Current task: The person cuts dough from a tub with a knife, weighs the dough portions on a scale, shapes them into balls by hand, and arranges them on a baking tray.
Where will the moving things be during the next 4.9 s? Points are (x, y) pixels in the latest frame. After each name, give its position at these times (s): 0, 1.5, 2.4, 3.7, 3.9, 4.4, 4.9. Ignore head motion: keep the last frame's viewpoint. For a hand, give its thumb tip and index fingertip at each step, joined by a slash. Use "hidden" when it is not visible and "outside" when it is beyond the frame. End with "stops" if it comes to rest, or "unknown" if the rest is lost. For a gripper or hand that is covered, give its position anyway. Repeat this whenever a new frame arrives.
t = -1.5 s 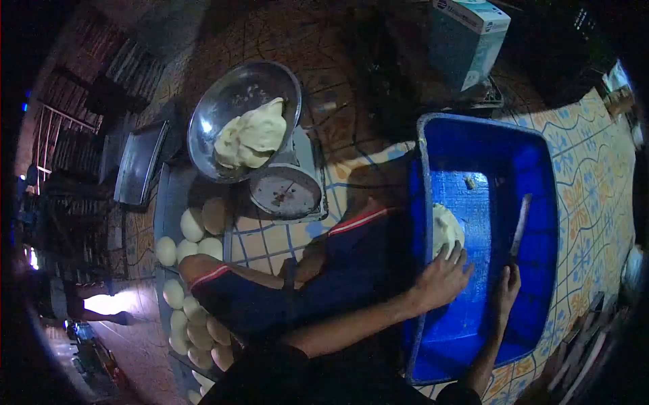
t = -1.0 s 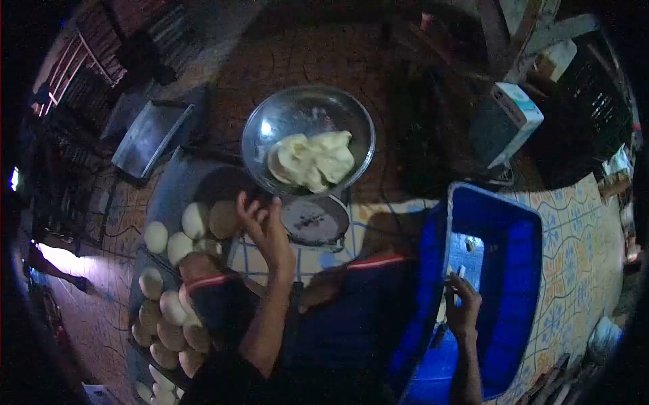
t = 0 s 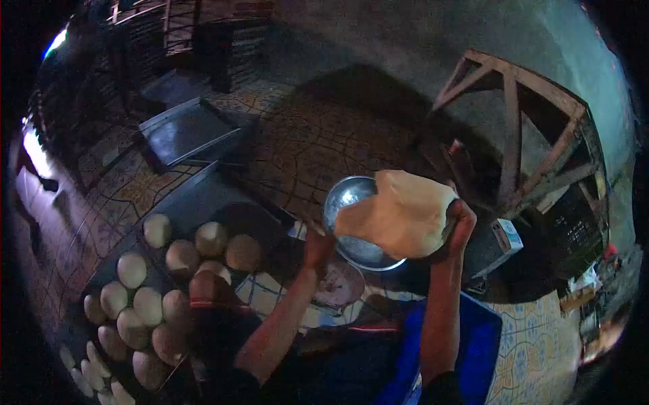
pale dough portion: (401, 213) (316, 340) (310, 343) (312, 300) (250, 238) (183, 216) (183, 216)
left hand: (329, 233)/(324, 225) (297, 308)/(303, 309) (302, 318)/(308, 317) (282, 291)/(274, 275) (220, 289)/(187, 261) (241, 302)/(253, 283) (385, 379)/(393, 371)
right hand: (451, 206)/(440, 200) (356, 321)/(338, 320) (322, 324)/(325, 313) (307, 280)/(295, 270) (229, 219)/(235, 203) (250, 276)/(253, 255) (449, 369)/(453, 364)

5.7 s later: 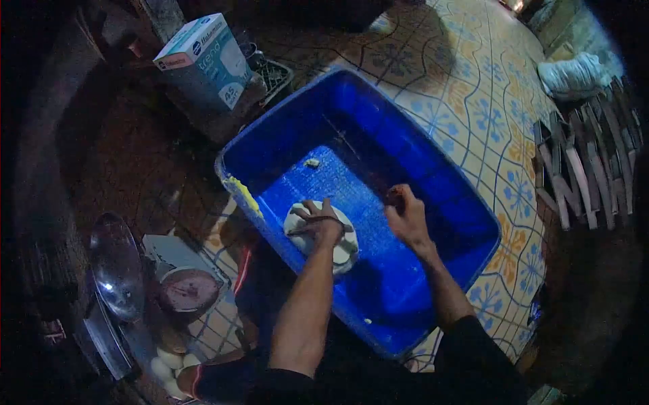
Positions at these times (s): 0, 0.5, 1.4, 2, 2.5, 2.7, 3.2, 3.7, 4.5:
knife with dark handle: (393, 198) (366, 159) (261, 211) (277, 275) (249, 203) (253, 300) (268, 211) (324, 190) (188, 200)
large pale dough lump: (322, 237) (320, 231) (223, 280) (181, 266) (145, 285) (92, 290) (100, 291) (116, 281) (124, 276)
left hand: (348, 219)/(323, 195) (322, 228)/(308, 207) (195, 295)/(175, 277) (138, 274)/(122, 245) (95, 301)/(82, 266) (61, 308)/(47, 278) (86, 287)/(71, 267) (108, 294)/(86, 291) (113, 278)/(104, 267)
right hand: (390, 204)/(392, 194) (381, 205)/(381, 199) (285, 289)/(290, 273) (279, 318)/(282, 304) (247, 275)/(256, 259) (264, 329)/(262, 320) (282, 262)/(285, 258) (337, 234)/(337, 231) (210, 254)/(209, 245)

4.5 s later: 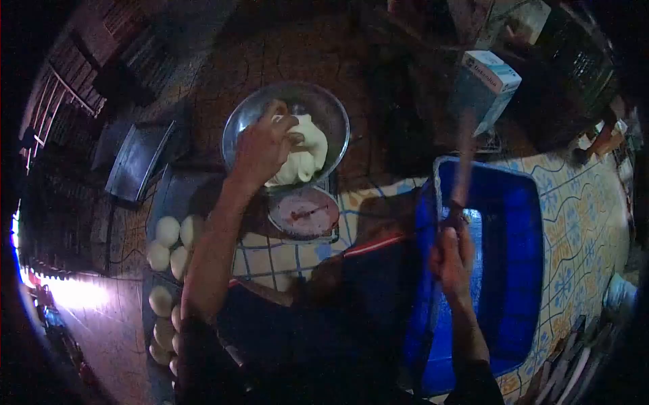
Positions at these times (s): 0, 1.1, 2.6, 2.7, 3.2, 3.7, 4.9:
knife with dark handle: (461, 177) (520, 233) (491, 254) (501, 252) (329, 112) (313, 189) (482, 263)
flat dough offcut: hidden (464, 162) (449, 256) stops
small dough scrap: hidden hidden hidden hidden hidden (286, 95) (472, 278)
left hand: (294, 139)/(293, 121) (471, 272)/(486, 199) (465, 310)/(478, 296) (453, 293)/(466, 278) (295, 122)/(291, 119) (266, 61)/(280, 78) (468, 276)/(469, 271)
right hand: (448, 226)/(440, 217) (498, 267)/(496, 265) (485, 285)/(486, 282) (489, 284)/(491, 277) (331, 153)/(339, 131) (330, 229)/(327, 195) (474, 299)/(483, 282)

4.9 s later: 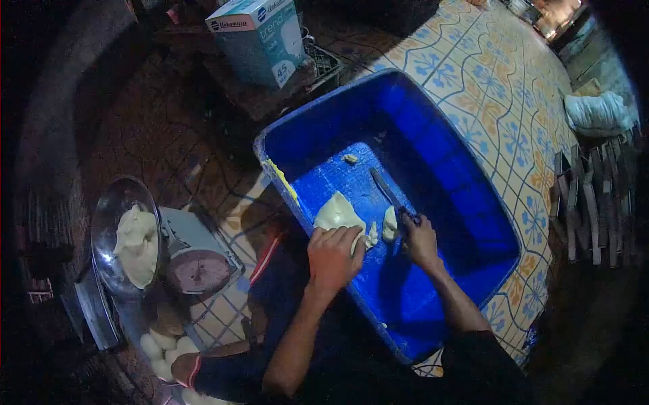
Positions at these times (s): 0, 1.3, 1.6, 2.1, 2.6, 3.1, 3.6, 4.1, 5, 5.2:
knife with dark handle: (391, 196) (385, 211) stops
large pale dough lump: (136, 245) (136, 245) (136, 245) (131, 244) (94, 289) (187, 344) (234, 341) (218, 333) (241, 342) (254, 349)
left hand: (363, 238)/(360, 232) (226, 356)/(209, 293) (118, 336)/(102, 324) (130, 277)/(119, 274) (129, 312)/(124, 298) (154, 369)/(158, 347) (204, 345)/(214, 327) (188, 358)/(196, 328) (209, 344)/(217, 327) (215, 348)/(225, 332)
right hand: (410, 236)/(408, 213) (219, 295)/(213, 253) (182, 383)/(170, 362) (122, 260)/(116, 238) (51, 267)/(44, 273) (168, 341)/(178, 317) (185, 331)/(194, 322) (198, 324)/(208, 330) (200, 353)/(205, 337) (208, 346)/(212, 335)

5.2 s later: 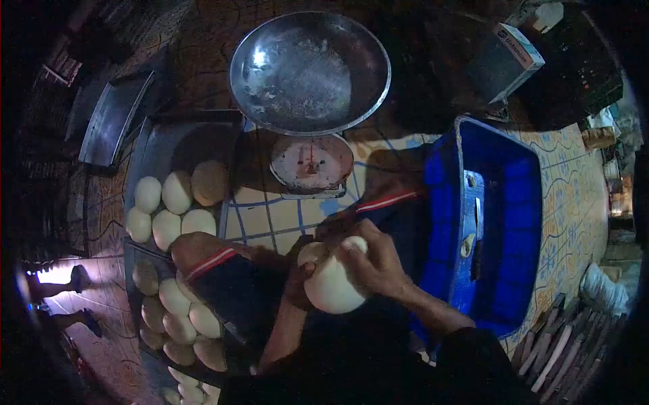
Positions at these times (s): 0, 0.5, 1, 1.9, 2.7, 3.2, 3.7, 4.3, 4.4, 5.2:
knife with dark handle: (478, 235) (478, 235) (478, 235) (478, 235) (478, 235) (478, 235) (478, 235) (478, 235) (483, 228) (331, 17)
large pale dough lump: (335, 275) (347, 271) (295, 256) (333, 59) (311, 59) (311, 59) (311, 59) (315, 64) (316, 65) (296, 65)
left hand: (293, 251)/(317, 240) (293, 255)/(315, 241) (259, 247)/(280, 227) (258, 222)/(275, 207) (275, 220)/(280, 214) (283, 220)/(285, 214) (257, 218)/(260, 213) (339, 20)/(323, 13) (348, 27)/(326, 23) outside/(303, 14)
right hand: (343, 247)/(343, 237) (458, 163)/(447, 188) (485, 216)/(498, 207) outside (395, 5)/outside (473, 111)/(466, 106) (491, 151)/(491, 140) (480, 248)/(491, 243) (476, 249)/(484, 242) (332, 56)/(331, 37)

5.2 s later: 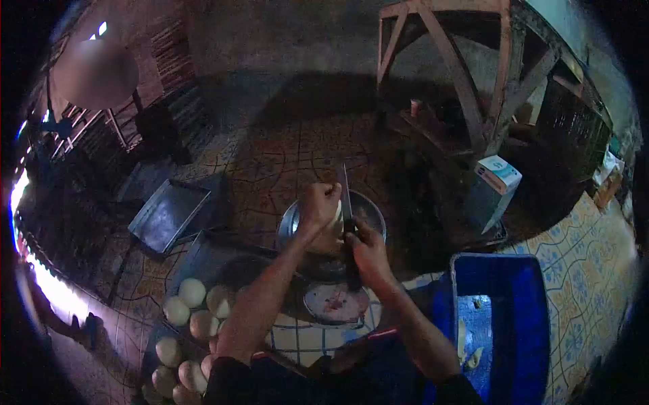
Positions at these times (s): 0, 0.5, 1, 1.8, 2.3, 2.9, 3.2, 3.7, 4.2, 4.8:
knife with dark handle: (347, 206) (334, 244) (332, 233) (356, 195) (353, 109) (539, 188) (504, 323) (482, 301) (506, 346) (485, 256)
large pale dough lump: (327, 231) (342, 232) (346, 231) (352, 249) stops
small dough chunk: hidden hidden hidden (388, 246) (321, 195) (507, 268) (493, 333) (493, 333) (493, 333) hidden
small oblong dough piece: (474, 358) (474, 358) (474, 358) (474, 358) (474, 358) (474, 358) (474, 358) (474, 358) (474, 358) (460, 289)
left hand: (339, 185)/(331, 196) (341, 180)/(335, 196) (349, 166)/(345, 190) (464, 285)/(453, 281) (304, 222)/(291, 209) (278, 217)/(278, 210) (268, 289)/(266, 283) (302, 286)/(304, 280) (465, 362)/(470, 358) (356, 346)/(358, 342)
right hand: (347, 234)/(348, 217) (328, 255)/(330, 242) (326, 238)/(325, 228) (389, 223)/(359, 217) (343, 152)/(337, 146) (529, 226)/(525, 223) (508, 338)/(506, 340) (484, 326)/(482, 324) (488, 366)/(493, 367) (474, 301)/(470, 291)

